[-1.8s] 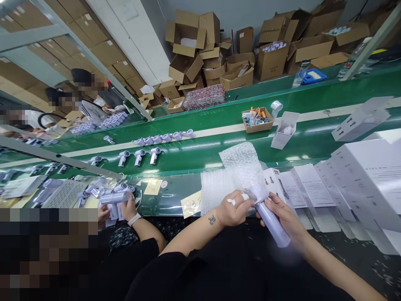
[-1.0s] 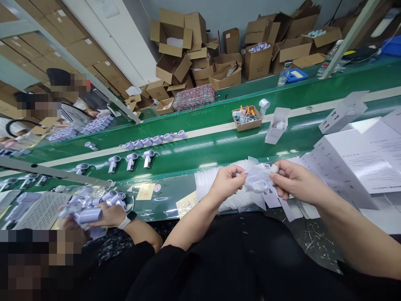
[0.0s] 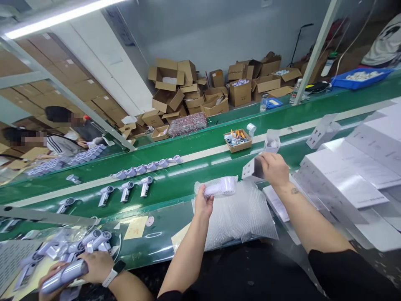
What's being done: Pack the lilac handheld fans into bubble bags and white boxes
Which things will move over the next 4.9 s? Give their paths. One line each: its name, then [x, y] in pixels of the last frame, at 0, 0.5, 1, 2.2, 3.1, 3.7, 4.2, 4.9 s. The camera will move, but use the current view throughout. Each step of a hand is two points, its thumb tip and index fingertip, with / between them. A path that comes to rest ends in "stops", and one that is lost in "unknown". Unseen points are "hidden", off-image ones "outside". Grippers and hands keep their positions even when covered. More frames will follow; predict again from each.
lilac handheld fan: [218, 187] [222, 160] [234, 155] hidden hidden hidden hidden hidden
clear bubble bag: [217, 187] [221, 160] [233, 153] hidden hidden hidden hidden hidden
white fan box: [253, 170] [231, 160] [236, 164] [245, 153] stops
lilac handheld fan: hidden hidden hidden hidden [308, 255] [283, 237] [276, 234] [270, 238]
clear bubble bag: hidden hidden hidden hidden [277, 210] [259, 198] [254, 197] [252, 201]
left hand: [204, 185]/[205, 186] [212, 158]/[211, 160] [232, 157]/[231, 154] unknown
right hand: [262, 159]/[259, 155] [235, 152]/[234, 146] [235, 160]/[232, 158] [244, 210]/[245, 215] [308, 253]/[298, 239] [288, 239]/[273, 226] [279, 237]/[264, 220] [273, 240]/[260, 220]

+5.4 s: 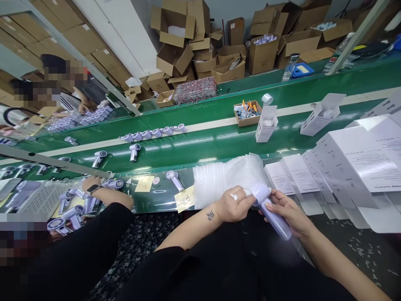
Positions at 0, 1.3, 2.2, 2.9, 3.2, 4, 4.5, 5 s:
lilac handheld fan: [270, 210] [271, 181] [243, 177] [224, 125] [228, 123] [239, 120] [244, 121] [243, 122]
clear bubble bag: [254, 174] [271, 181] [244, 177] [223, 125] [228, 122] [239, 120] [244, 121] [243, 122]
white fan box: [279, 179] [279, 179] [275, 182] [228, 140] [230, 140] [233, 136] [236, 135] [238, 136]
left hand: [248, 201]/[255, 200] [254, 175]/[254, 171] [232, 167]/[230, 168] [214, 122]/[212, 124] [229, 126]/[226, 124] [229, 130]/[232, 128] [233, 132]/[233, 129] [232, 133]/[236, 132]
right hand: [266, 204]/[263, 190] [288, 181]/[289, 185] [275, 200]/[276, 204] [237, 140]/[235, 137] [227, 142]/[225, 134] [234, 128]/[240, 120] [239, 127]/[241, 122] [240, 129]/[243, 120]

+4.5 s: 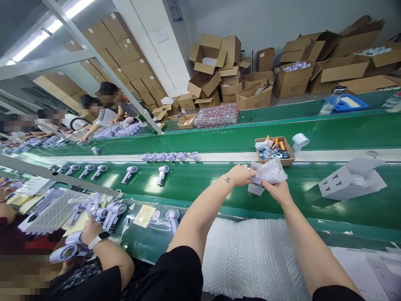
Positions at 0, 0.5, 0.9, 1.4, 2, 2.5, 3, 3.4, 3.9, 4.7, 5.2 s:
white fan box: [256, 184] [258, 185] [264, 178] [286, 183] stops
lilac handheld fan: [174, 221] [174, 221] [174, 221] [174, 221] outside outside outside outside outside outside outside
clear bubble bag: hidden hidden hidden hidden [306, 272] [319, 285] [304, 290] [316, 289] outside outside outside
left hand: [252, 182]/[253, 178] [252, 183]/[257, 181] [216, 189]/[218, 186] [182, 225]/[179, 226] outside outside outside outside outside outside outside
right hand: [261, 180]/[265, 172] [263, 181]/[268, 169] [263, 179]/[270, 170] [244, 220]/[247, 211] outside outside outside outside outside outside outside

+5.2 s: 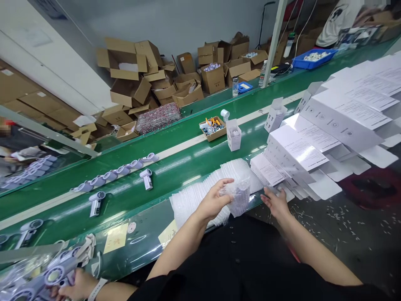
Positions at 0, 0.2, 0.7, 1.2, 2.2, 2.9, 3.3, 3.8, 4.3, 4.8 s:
lilac handheld fan: [237, 196] [228, 202] [189, 162] [203, 138] [215, 139] [220, 140] [221, 138] [213, 141] hidden hidden
clear bubble bag: [237, 196] [228, 202] [187, 161] [201, 138] [214, 137] [220, 139] [221, 137] [212, 141] hidden hidden
white fan box: [267, 171] [258, 172] [217, 144] [212, 149] [216, 143] [219, 139] [220, 133] [209, 134] [217, 142] [217, 142]
stack of bubble bags: [204, 195] [204, 195] [204, 195] [204, 195] [204, 195] [204, 195] [204, 195] [204, 195] [211, 190] [212, 200]
left hand: [235, 196]/[235, 186] [226, 188]/[226, 188] [169, 149]/[171, 149] [186, 135]/[185, 133] [213, 134]/[211, 133] unknown
right hand: [265, 188]/[275, 189] [264, 187]/[268, 191] [220, 155]/[221, 149] [213, 149]/[212, 141] [216, 150]/[215, 141] [221, 148]/[221, 138] [222, 147]/[222, 137] [215, 146]/[211, 136] [237, 176]/[242, 165] [231, 189]/[231, 177]

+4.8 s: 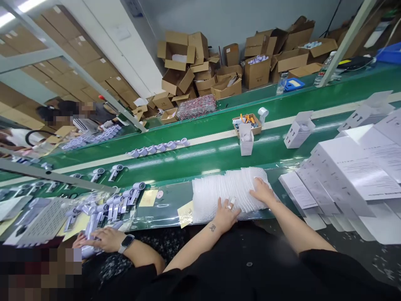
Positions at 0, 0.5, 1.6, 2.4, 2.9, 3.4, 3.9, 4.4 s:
lilac handheld fan: hidden hidden hidden hidden hidden [171, 201] [178, 191] [217, 190]
clear bubble bag: hidden hidden [257, 188] [245, 194] [245, 200] [234, 192] [225, 185] [227, 186]
left hand: [238, 222]/[241, 211] [241, 211]/[239, 203] [247, 199]/[241, 201] [240, 192]/[240, 198] [239, 196]/[240, 201] [186, 196]/[187, 195] [179, 195]/[182, 198] [213, 211]/[217, 206]
right hand: [252, 190]/[255, 178] [260, 192]/[261, 189] [268, 173]/[268, 172] [248, 198]/[247, 183] [248, 192]/[247, 186] unknown

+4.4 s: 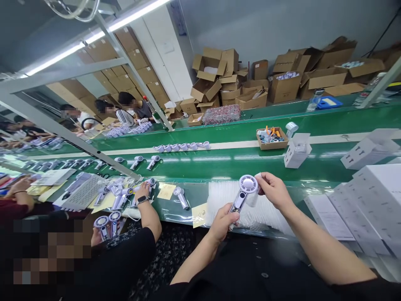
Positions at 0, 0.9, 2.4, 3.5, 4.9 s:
lilac handheld fan: [243, 194] [251, 189] [353, 292] [396, 286] [291, 176]
clear bubble bag: [254, 192] [272, 167] [354, 291] [389, 279] [291, 176]
white fan box: [328, 217] [328, 217] [328, 217] [308, 201] [327, 214]
left hand: [238, 214]/[240, 211] [254, 205]/[247, 200] [344, 287]/[340, 292] [306, 193]/[316, 191] [300, 181]/[294, 163]
right hand: [256, 176]/[255, 180] [263, 183]/[260, 183] [367, 280]/[355, 289] outside [326, 216]/[343, 203]

